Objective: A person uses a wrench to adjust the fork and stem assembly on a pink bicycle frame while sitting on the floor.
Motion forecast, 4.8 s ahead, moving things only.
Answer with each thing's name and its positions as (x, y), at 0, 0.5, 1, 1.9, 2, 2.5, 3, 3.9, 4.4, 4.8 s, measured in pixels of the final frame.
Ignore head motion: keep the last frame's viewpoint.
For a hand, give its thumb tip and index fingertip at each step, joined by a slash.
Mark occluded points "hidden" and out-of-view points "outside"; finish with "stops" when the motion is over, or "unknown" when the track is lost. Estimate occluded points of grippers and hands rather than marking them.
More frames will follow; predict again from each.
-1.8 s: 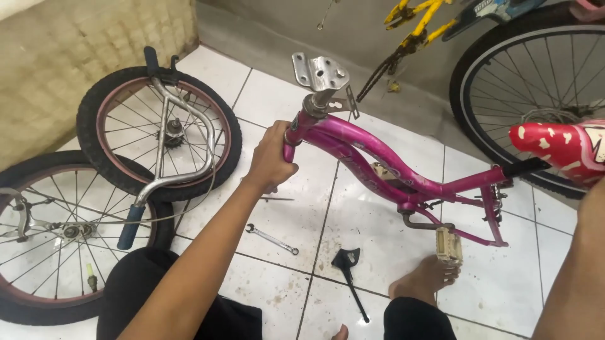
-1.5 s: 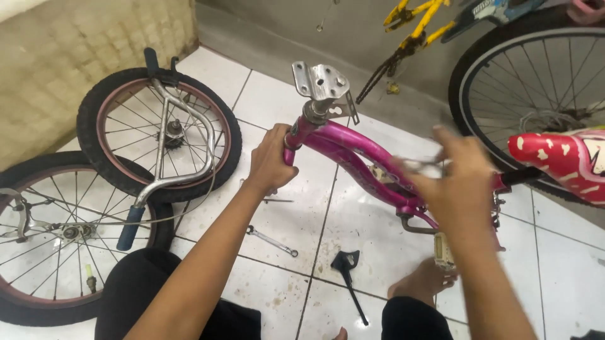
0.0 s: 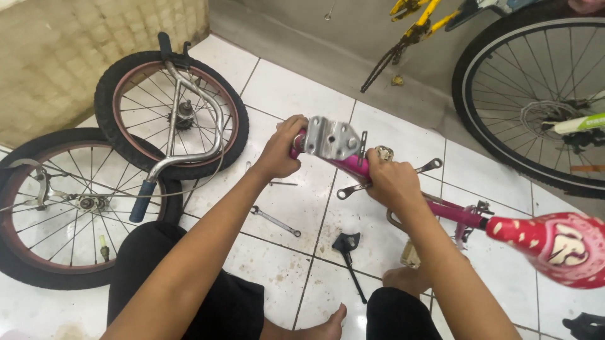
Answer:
pink bicycle frame: (397, 187) (397, 192) (393, 193) (392, 200) (387, 196) (388, 198) (380, 201) (379, 204) (380, 200) (381, 193)
double-ended ring wrench: (389, 179) (390, 185) (385, 184) (380, 187) (377, 183) (379, 193) (407, 191) (401, 171) (395, 162) (396, 173)
left hand: (290, 161)/(310, 133) (302, 183)/(306, 130) (298, 126)/(342, 140) (316, 119)/(330, 143) (305, 119)/(320, 144) (286, 122)/(311, 145) (305, 113)/(316, 138) (317, 115)/(325, 131) (316, 138)/(317, 137) (314, 138)/(308, 141)
right hand: (371, 182)/(374, 161) (376, 188)/(371, 167) (371, 189)/(368, 167) (359, 193)/(364, 169) (356, 193)/(360, 169) (352, 201)/(361, 173) (385, 184)/(383, 179) (373, 167)/(376, 169) (379, 154)/(378, 166) (374, 168)/(379, 163)

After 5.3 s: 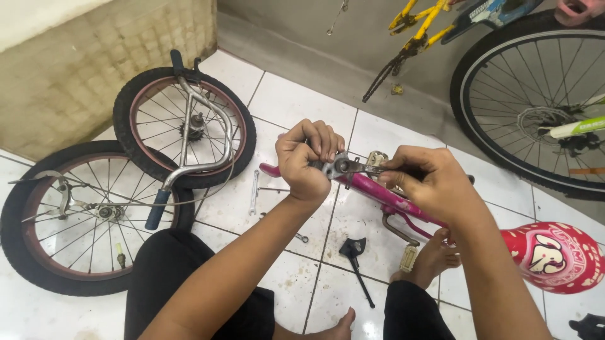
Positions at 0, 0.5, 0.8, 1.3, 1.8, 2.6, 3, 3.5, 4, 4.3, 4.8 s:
pink bicycle frame: (392, 200) (386, 201) (387, 201) (388, 205) (393, 210) (384, 199) (376, 195) (376, 195) (375, 191) (375, 191) (371, 203)
double-ended ring wrench: (405, 174) (401, 187) (394, 186) (395, 205) (381, 204) (365, 216) (332, 238) (344, 237) (371, 223) (385, 174) (326, 147)
left hand: (321, 152)/(317, 156) (319, 151)/(313, 153) (319, 149)/(312, 148) (325, 156)/(326, 152) (324, 162)/(330, 158) (319, 132)/(337, 164) (318, 137)/(335, 156) (317, 139)/(334, 157) (320, 146)/(332, 176) (320, 152)/(333, 181) (331, 164)/(332, 156)
right hand: (380, 176)/(385, 174) (377, 184)/(375, 190) (373, 180)/(368, 186) (356, 210)/(369, 198) (357, 212)/(363, 190) (365, 210)/(355, 209) (323, 230)/(320, 232) (336, 229)/(323, 220) (352, 214)/(344, 202) (328, 202)/(351, 184) (284, 194)/(312, 179)

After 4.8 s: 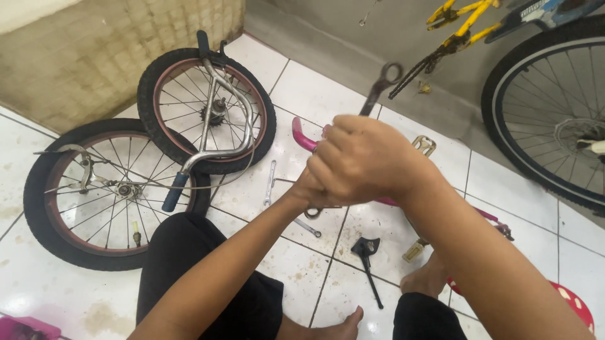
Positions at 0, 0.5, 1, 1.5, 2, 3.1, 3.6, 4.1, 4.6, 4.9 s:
pink bicycle frame: (390, 200) (393, 186) (400, 188) stops
double-ended ring wrench: (353, 140) (340, 237) (324, 243) (359, 240) (328, 242) (399, 186) (367, 193) (364, 197) stops
left hand: (352, 158)/(353, 149) (337, 143)/(348, 151) (337, 145)/(349, 153) (337, 145)/(351, 156) (337, 145)/(352, 158) (339, 140)/(356, 163) (314, 148)/(339, 161) (319, 150)/(322, 169) (320, 160)/(329, 174) (331, 164)/(335, 178)
right hand: (306, 185)/(336, 171) (338, 223)/(330, 234) (321, 226)/(315, 240) (348, 219)/(338, 228) (328, 222)/(321, 232) (348, 185)/(368, 174) (338, 185)/(341, 180) (334, 190)/(338, 187) stops

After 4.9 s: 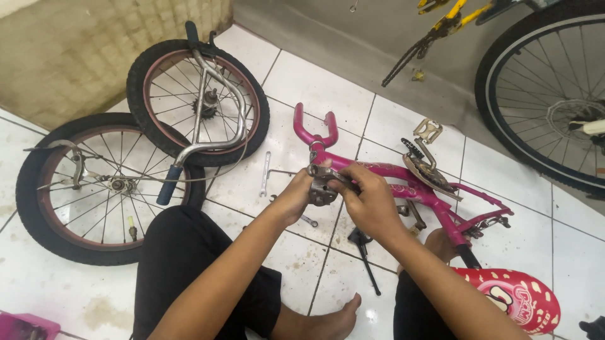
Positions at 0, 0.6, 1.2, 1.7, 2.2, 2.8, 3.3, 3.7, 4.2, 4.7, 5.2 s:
double-ended ring wrench: (359, 189) (360, 186) (365, 190) (381, 213) (382, 201) (337, 237) (386, 221) (372, 189) (368, 191) (387, 219) (379, 213)
left hand: (328, 157)/(332, 171) (314, 153)/(328, 164) (319, 157)/(328, 165) (317, 159)/(330, 167) (320, 158)/(327, 168) (317, 160)/(329, 170) (320, 164)/(328, 169) (328, 173)/(330, 172) (330, 175)/(332, 176) (325, 172)/(332, 176) (326, 172)/(331, 177)
right hand: (330, 182)/(335, 179) (329, 182)/(334, 175) (333, 194)/(342, 171) (344, 210)/(346, 204) (348, 205)/(347, 202) (327, 227)/(325, 237) (355, 211)/(353, 209) (341, 187)/(350, 184) (340, 180)/(341, 181) (354, 203)/(356, 206) (339, 208)/(346, 209)

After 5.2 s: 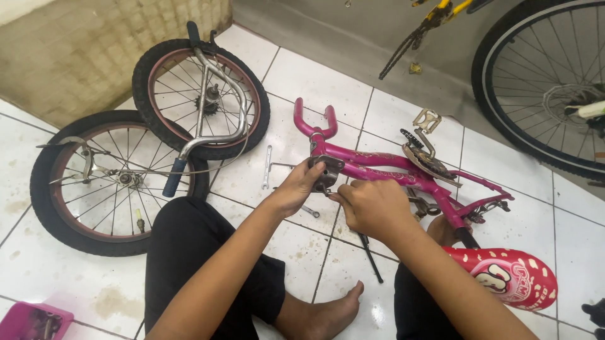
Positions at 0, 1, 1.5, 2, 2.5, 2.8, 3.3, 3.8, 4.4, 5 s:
double-ended ring wrench: (378, 200) (368, 210) (381, 195) (379, 193) (357, 217) (380, 208) (386, 195) (384, 194) stops
left hand: (325, 161)/(331, 168) (326, 160)/(330, 168) (328, 161)/(333, 168) (329, 161)/(331, 165) (327, 163)/(329, 165) (334, 163)/(329, 161) (338, 160)/(329, 161) (342, 160)/(330, 160) (343, 159)/(327, 159) (342, 152)/(306, 143)
right hand: (339, 196)/(346, 197) (340, 197)/(343, 209) (342, 197)/(353, 197) (344, 196)/(352, 195) (334, 205)/(341, 219) (352, 215)/(351, 211) (343, 194)/(348, 192) (340, 196)/(346, 195) (343, 193)/(346, 190) (343, 193)/(344, 189)

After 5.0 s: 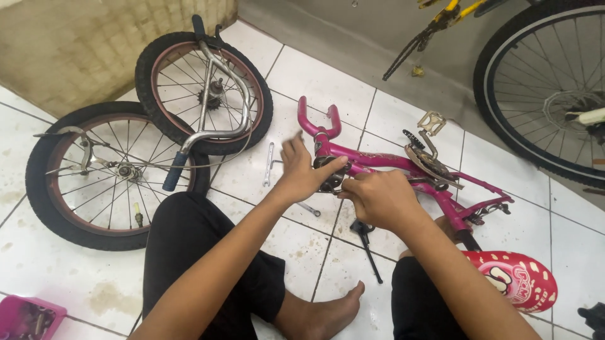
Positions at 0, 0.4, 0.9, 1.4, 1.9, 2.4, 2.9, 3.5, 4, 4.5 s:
pink bicycle frame: (390, 167) (393, 165) (391, 162) (388, 161) (389, 162) (392, 162) (389, 160) (390, 161) (397, 158) (394, 153)
double-ended ring wrench: (388, 188) (391, 190) (388, 189) (382, 198) (392, 204) (391, 200) (387, 187) (381, 184) (382, 177) (383, 175)
left hand: (348, 148)/(311, 139) (374, 163)/(370, 174) (371, 148)/(356, 168) (360, 133)/(352, 161) (354, 151)/(358, 169) (357, 170)/(353, 179) (350, 164)/(356, 175) (343, 145)/(356, 176) (354, 164)/(356, 183) (349, 142)/(345, 178)
right hand: (347, 190)/(348, 187) (350, 194)/(353, 192) (349, 194)/(356, 192) (357, 190)/(361, 198) (365, 209)/(371, 209) (360, 193)/(365, 174) (369, 181)/(373, 182) (357, 189)/(370, 191) (346, 177)/(360, 160) (345, 178)/(361, 163)

